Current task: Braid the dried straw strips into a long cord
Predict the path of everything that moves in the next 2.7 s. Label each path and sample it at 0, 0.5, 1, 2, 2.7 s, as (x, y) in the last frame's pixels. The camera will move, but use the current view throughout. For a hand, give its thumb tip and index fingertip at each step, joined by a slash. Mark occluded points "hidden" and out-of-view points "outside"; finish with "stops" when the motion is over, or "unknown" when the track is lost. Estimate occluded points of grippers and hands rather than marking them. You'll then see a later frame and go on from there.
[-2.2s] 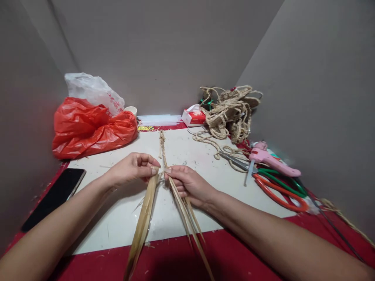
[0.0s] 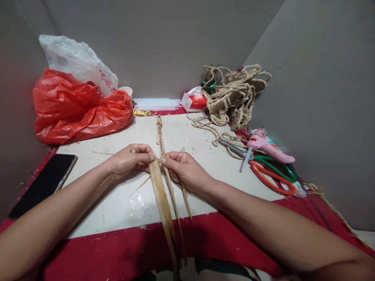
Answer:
wide dried straw strip: (163, 205) (140, 209) (146, 210) (143, 203) (143, 207)

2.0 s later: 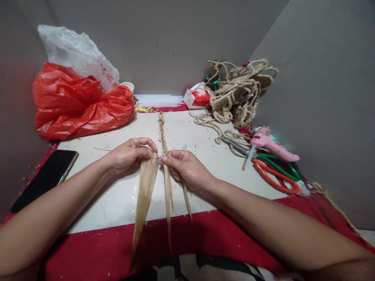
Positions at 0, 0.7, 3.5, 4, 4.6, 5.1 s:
wide dried straw strip: (144, 199) (145, 202) hidden (76, 150) stops
right hand: (160, 157)/(167, 166) (159, 160)/(170, 166) (162, 168)/(173, 172) (160, 161)/(172, 169) (158, 164)/(168, 168) (158, 164)/(165, 170)

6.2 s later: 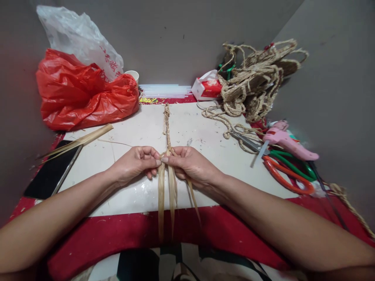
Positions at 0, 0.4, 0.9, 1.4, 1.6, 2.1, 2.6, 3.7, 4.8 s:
thin straw sliver: hidden hidden (133, 180) (114, 156) (110, 151) stops
left hand: (164, 164)/(160, 162) (165, 163)/(160, 163) (105, 106)/(106, 105) (114, 123)/(111, 114) (158, 148)/(160, 148) (168, 150)/(167, 152) (172, 164)/(173, 162) (168, 158)/(173, 156) (154, 123)/(159, 137)
right hand: (161, 158)/(167, 163) (161, 160)/(168, 163) (161, 159)/(166, 163) (161, 159)/(167, 164) (161, 158)/(168, 162) (164, 158)/(174, 160) (166, 149)/(171, 163) (171, 152)/(177, 163) (169, 153)/(175, 164)

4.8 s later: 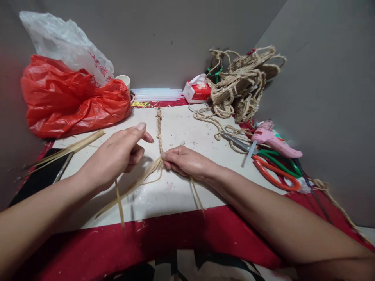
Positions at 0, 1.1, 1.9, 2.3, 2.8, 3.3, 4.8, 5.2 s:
left hand: (144, 130)/(149, 143) (162, 160)/(159, 163) (162, 160)/(159, 163) (160, 157)/(159, 164) (166, 168)/(171, 168) (158, 154)/(160, 161) (164, 161)/(157, 171) (165, 165)/(160, 169)
right hand: (162, 157)/(168, 168) (162, 156)/(164, 166) (161, 155)/(164, 167) (160, 158)/(165, 169) (159, 161)/(170, 170) (159, 160)/(162, 166) (160, 173)/(160, 183) (169, 169)/(176, 177)

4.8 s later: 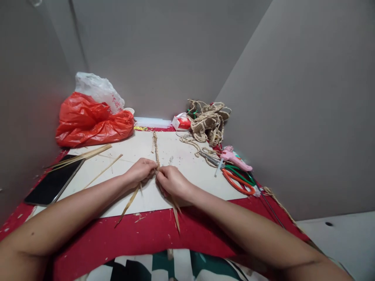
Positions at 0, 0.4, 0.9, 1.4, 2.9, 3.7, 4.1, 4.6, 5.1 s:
left hand: (160, 166)/(155, 173) (161, 168)/(157, 171) (159, 169)/(159, 176) (154, 175)/(152, 175) (161, 167)/(158, 174) (163, 167)/(158, 171) (161, 171)/(160, 176) (156, 181)/(155, 181) (158, 162)/(158, 168)
right hand: (157, 176)/(156, 184) (164, 167)/(168, 175) (154, 164)/(161, 175) (157, 165)/(163, 172) (165, 170)/(167, 179) (165, 159)/(165, 168) (158, 167)/(166, 174) (157, 166)/(168, 176) (158, 166)/(160, 172)

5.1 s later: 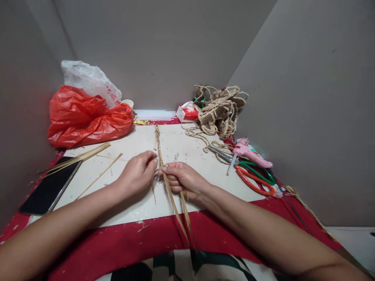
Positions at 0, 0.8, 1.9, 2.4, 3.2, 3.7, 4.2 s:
left hand: (160, 165)/(161, 171) (163, 172)/(161, 180) (166, 174)/(165, 183) (162, 180)/(158, 187) (166, 174)/(165, 183) (165, 174)/(159, 181) (168, 174)/(162, 183)
right hand: (160, 169)/(163, 175) (168, 173)/(174, 182) (161, 169)/(166, 182) (160, 172)/(168, 183) (162, 175)/(165, 182) (167, 177)/(171, 185) (163, 192)/(164, 198)

